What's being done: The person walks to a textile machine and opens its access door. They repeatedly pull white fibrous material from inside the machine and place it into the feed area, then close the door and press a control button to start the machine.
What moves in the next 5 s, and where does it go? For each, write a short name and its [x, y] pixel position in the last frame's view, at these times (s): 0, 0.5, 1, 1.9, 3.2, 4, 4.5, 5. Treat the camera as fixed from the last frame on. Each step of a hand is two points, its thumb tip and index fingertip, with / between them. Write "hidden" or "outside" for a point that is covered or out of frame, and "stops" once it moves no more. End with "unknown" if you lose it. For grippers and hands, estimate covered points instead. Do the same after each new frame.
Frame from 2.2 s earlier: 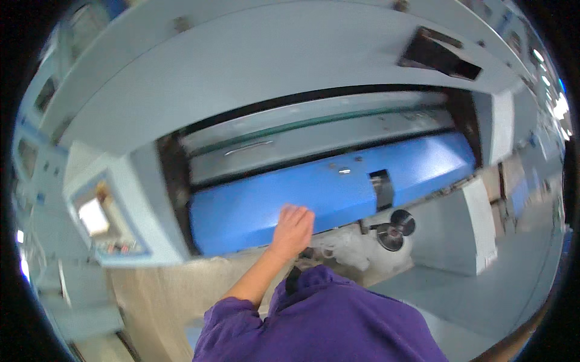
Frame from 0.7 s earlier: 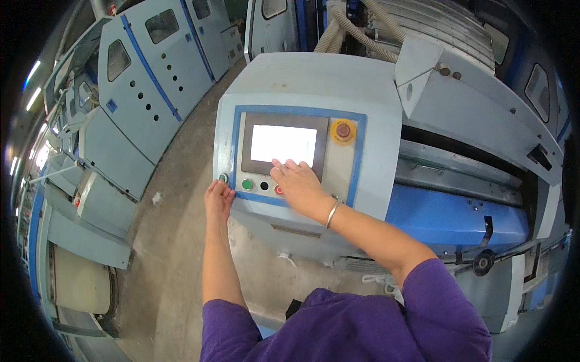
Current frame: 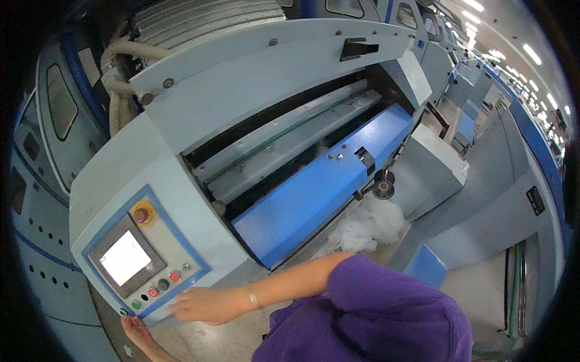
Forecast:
long blue access cover: [328, 184] [328, 184] [375, 160] [369, 176] stops
long bunch of white fiber: hidden [322, 155] [310, 165] [333, 172] [322, 178] [358, 156] [379, 166] [382, 161]
left hand: [122, 317]/[123, 312] [139, 326]/[134, 320] [297, 225]/[292, 222] [346, 180]/[345, 177] [313, 157]/[307, 167] [400, 174]/[395, 177] [323, 149]/[321, 151] [350, 156]/[348, 156]
right hand: [201, 318]/[187, 315] [321, 166]/[317, 161] [316, 170]/[314, 167] [326, 162]/[322, 158] [339, 187]/[338, 188] [377, 160]/[374, 154] [414, 174]/[410, 177] [415, 151]/[413, 140]

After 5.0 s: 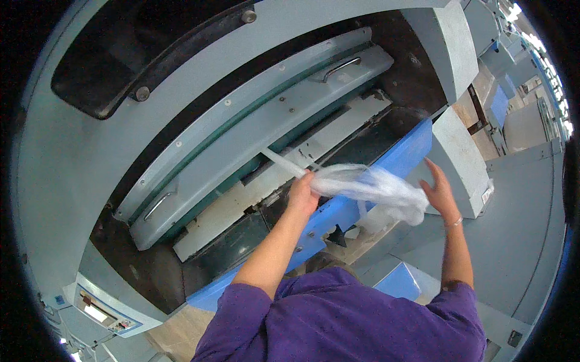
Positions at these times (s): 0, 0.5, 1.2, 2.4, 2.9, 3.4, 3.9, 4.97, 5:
long bunch of white fiber: [362, 186] [317, 194] [334, 201] hidden hidden hidden hidden hidden hidden
twisted white fiber strand: hidden hidden [277, 161] hidden [264, 185] [274, 177] [304, 171] [299, 175] [298, 172]
left hand: [311, 172]/[310, 168] [292, 194]/[293, 192] [315, 185]/[318, 183] [267, 155]/[280, 147] [266, 205]/[284, 190] [284, 189]/[290, 190] [295, 229]/[302, 230] [344, 241]/[333, 232] [340, 244]/[330, 235]
right hand: [422, 185]/[426, 164] [335, 209]/[335, 207] [301, 164]/[310, 146] [281, 165]/[281, 144] [270, 174]/[286, 152] [304, 197]/[299, 185] [314, 168]/[314, 165] [295, 170]/[302, 167] [302, 162]/[311, 159]

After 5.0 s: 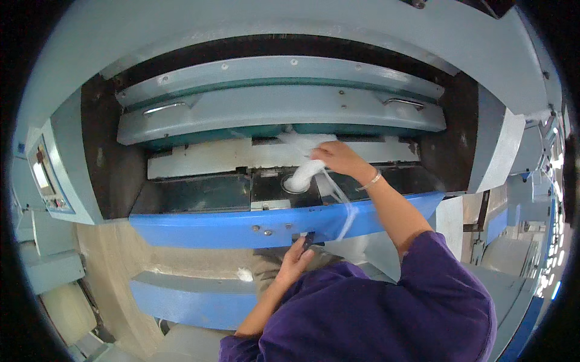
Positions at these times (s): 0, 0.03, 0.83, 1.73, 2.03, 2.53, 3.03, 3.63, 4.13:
twisted white fiber strand: [306, 167] [307, 165] [288, 158] [288, 158] hidden hidden hidden hidden hidden
fluffy white fiber wad: hidden hidden hidden hidden [281, 154] [280, 159] [284, 160] [302, 160] [302, 160]
left hand: [312, 251]/[306, 237] [308, 251]/[302, 238] [277, 188]/[270, 176] [296, 186]/[289, 185] [267, 144]/[254, 144] [289, 185]/[292, 184] [284, 140]/[262, 135] [249, 147]/[245, 139] [191, 112]/[174, 115]
right hand: [309, 160]/[315, 163] [320, 157]/[327, 161] [322, 256]/[324, 251] [337, 191]/[340, 176] [287, 142]/[292, 139] [281, 150]/[285, 141] [289, 180]/[286, 169] [370, 113]/[375, 107] [383, 105]/[396, 109]

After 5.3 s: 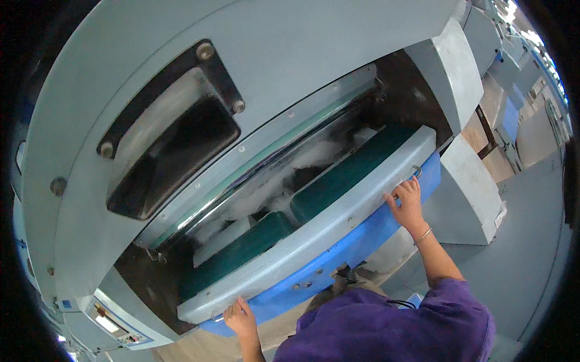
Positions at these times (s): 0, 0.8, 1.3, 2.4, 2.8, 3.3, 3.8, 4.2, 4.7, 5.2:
grey hinged panel with two metal handles and green belts: [324, 233] [341, 227] [329, 230] [322, 235] stops
fluffy white fiber wad: [272, 186] [257, 194] [245, 201] [251, 199] [218, 234] [218, 242] [211, 244] [217, 250] [234, 250] [239, 243]
left hand: [237, 301]/[239, 307] [214, 293]/[214, 292] [214, 292]/[215, 297] [225, 265]/[199, 256] [201, 275]/[189, 264] [205, 297]/[189, 290] [212, 280]/[188, 272] [213, 302]/[203, 291] [233, 304]/[218, 295] [228, 304]/[215, 296]
right hand: [389, 190]/[396, 192] [304, 148]/[299, 150] [251, 190]/[255, 184] [231, 221]/[232, 218] [288, 162]/[274, 159] [302, 160]/[294, 157] [209, 228]/[209, 227] [248, 199]/[251, 200] [262, 203]/[266, 202] [275, 197]/[279, 193]

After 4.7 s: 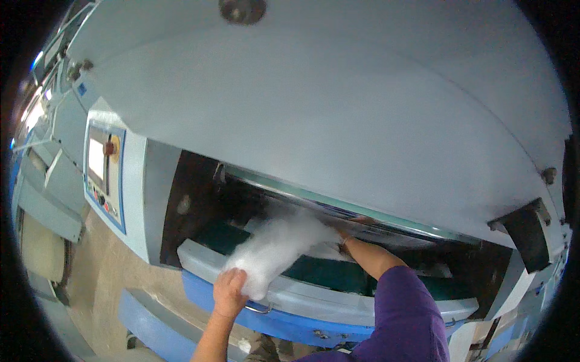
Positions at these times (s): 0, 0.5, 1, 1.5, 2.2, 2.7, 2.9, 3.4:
fluffy white fiber wad: [276, 246] [292, 249] [382, 271] [431, 356] hidden hidden hidden hidden
left hand: [243, 291]/[244, 275] [239, 287]/[239, 272] [338, 279]/[338, 268] [234, 193]/[236, 194] [297, 209]/[293, 206] [322, 229]/[319, 224] [331, 238]/[330, 234] [290, 284]/[294, 273]
right hand: [330, 237]/[331, 239] [349, 247]/[353, 247] [398, 287]/[400, 271] outside/[453, 359] [389, 232]/[385, 226] [335, 240]/[337, 234] [336, 244]/[336, 241] [292, 217]/[282, 212]

